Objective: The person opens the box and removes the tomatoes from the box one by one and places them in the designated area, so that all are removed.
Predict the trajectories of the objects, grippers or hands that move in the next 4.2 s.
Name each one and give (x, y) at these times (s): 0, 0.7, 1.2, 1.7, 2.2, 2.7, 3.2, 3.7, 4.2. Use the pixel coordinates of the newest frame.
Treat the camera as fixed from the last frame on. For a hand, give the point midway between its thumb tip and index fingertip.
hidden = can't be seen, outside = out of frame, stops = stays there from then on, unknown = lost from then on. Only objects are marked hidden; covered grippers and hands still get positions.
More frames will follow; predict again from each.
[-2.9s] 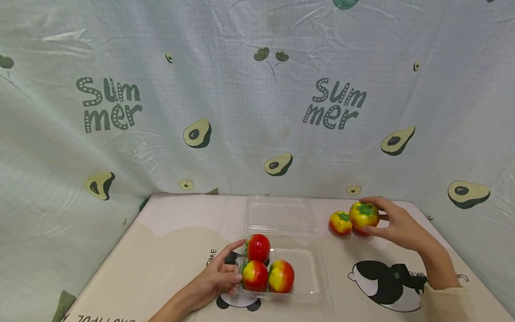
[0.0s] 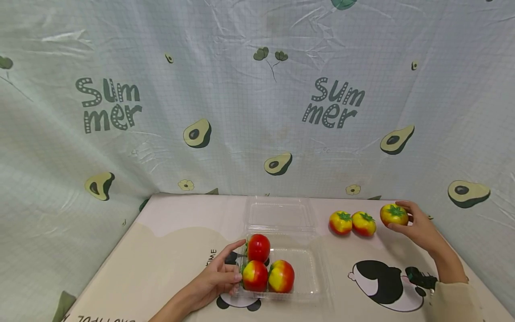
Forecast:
yellow-red tomato with green stem: (394, 216) (391, 220) (388, 223) stops

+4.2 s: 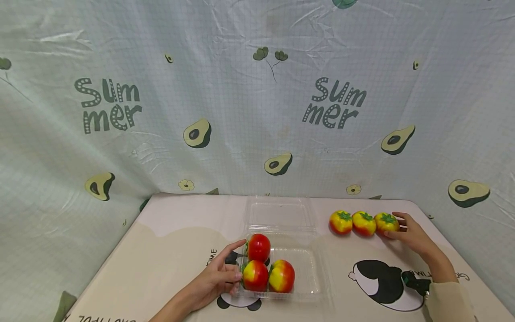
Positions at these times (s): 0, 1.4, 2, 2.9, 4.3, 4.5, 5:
right hand: (387, 222) (389, 216) (380, 212) (368, 205) (341, 210) (336, 212) (319, 221)

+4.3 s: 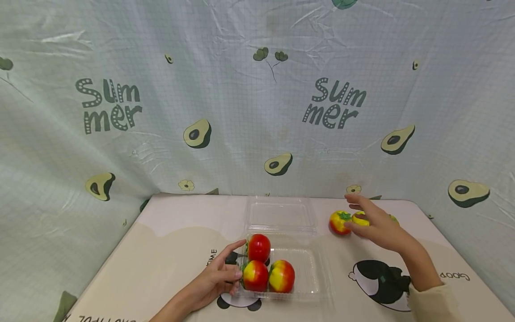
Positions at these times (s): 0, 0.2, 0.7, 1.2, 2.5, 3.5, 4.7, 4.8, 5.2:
right hand: (341, 210) (336, 212) (319, 221) (306, 233) (282, 259) (273, 275) (273, 278) (273, 278) (275, 274)

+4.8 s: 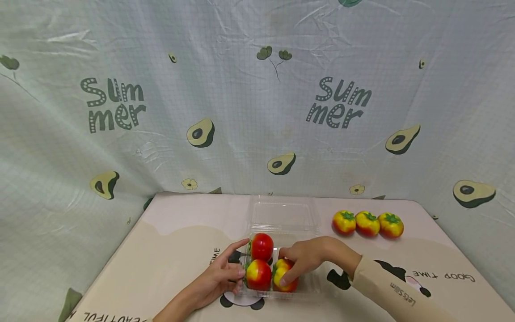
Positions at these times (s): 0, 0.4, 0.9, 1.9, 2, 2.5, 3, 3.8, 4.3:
yellow-red tomato with green stem: (285, 276) (288, 271) (292, 261) (318, 245) (321, 244) (336, 241) (345, 240) (356, 238) (359, 240)
right hand: (278, 275) (280, 271) (286, 260) (313, 241) (316, 240) (333, 237) (342, 237) (354, 235) (357, 236)

